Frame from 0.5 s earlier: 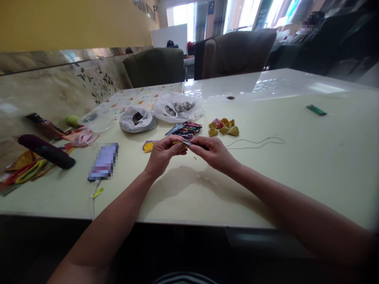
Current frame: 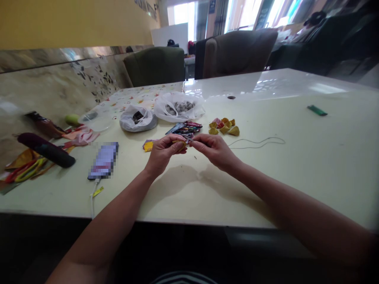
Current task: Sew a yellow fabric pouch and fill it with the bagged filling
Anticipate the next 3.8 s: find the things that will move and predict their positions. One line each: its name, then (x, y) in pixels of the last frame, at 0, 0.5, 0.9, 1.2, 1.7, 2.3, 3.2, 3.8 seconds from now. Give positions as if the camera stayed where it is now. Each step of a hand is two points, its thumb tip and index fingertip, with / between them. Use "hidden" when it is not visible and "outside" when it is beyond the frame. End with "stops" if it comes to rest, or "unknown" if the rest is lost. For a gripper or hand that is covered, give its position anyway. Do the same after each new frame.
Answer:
red-handled thread snips: (195, 143) (193, 153) (193, 165) stops
small yellow fabric pouch: (183, 146) (175, 141) (183, 145) (185, 146) (186, 148) (179, 145) (179, 147) (186, 147)
needle with dark thread: (255, 144) (255, 144) (251, 143) (251, 144) (252, 144) (230, 147) (212, 153) (243, 155)
left hand: (184, 143)/(184, 142) (178, 137)/(176, 136) (185, 142)/(183, 140) (189, 145)/(187, 143) (191, 147)/(189, 147) (182, 140)/(180, 142) (184, 142)/(182, 143) (189, 145)/(187, 147)
right hand: (191, 143)/(191, 150) (188, 153)/(189, 153) (192, 144)/(187, 144) (191, 148)/(183, 144) (191, 147)/(192, 150) (222, 131)/(222, 136) (209, 143)/(209, 142) (188, 148)/(193, 148)

